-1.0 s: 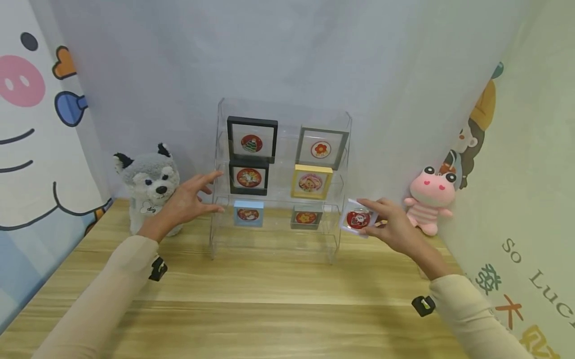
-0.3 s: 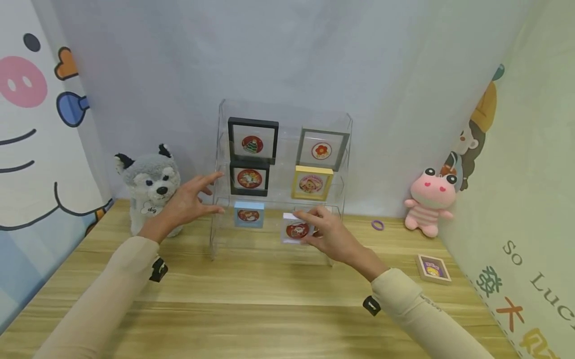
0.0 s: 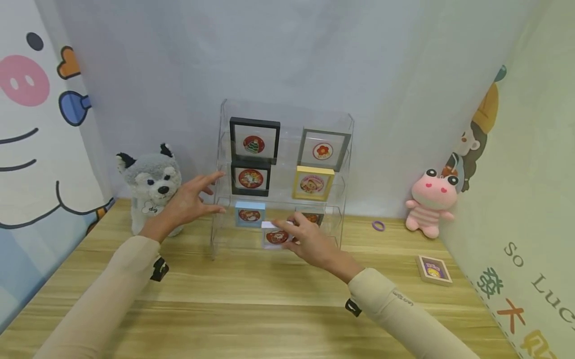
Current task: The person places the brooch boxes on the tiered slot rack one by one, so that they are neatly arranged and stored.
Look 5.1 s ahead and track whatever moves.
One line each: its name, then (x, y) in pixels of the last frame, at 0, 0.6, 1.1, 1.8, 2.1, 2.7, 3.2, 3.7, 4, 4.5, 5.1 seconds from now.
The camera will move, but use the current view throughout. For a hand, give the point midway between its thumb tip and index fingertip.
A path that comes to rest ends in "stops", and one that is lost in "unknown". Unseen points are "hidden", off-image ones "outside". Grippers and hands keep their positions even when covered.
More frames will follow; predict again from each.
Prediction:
lavender brooch box with red badge: (277, 235) (254, 237) (247, 242) (250, 246) stops
right hand: (274, 231) (253, 233) (247, 233) (251, 236) (259, 233) (316, 201) (376, 201) (403, 234) (415, 248) (416, 258) (417, 259)

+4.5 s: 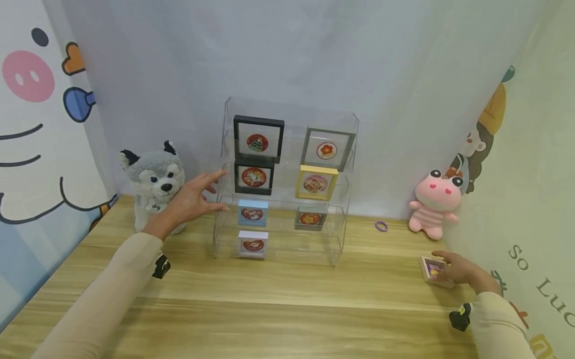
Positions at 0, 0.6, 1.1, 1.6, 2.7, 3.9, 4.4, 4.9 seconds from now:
beige brooch box with purple badge: (437, 270) (438, 268) (437, 266) (434, 264) (382, 221) (310, 240) (307, 242) hidden
right hand: (419, 259) (420, 260) (424, 258) (424, 254) (375, 216) (304, 235) (300, 237) unknown

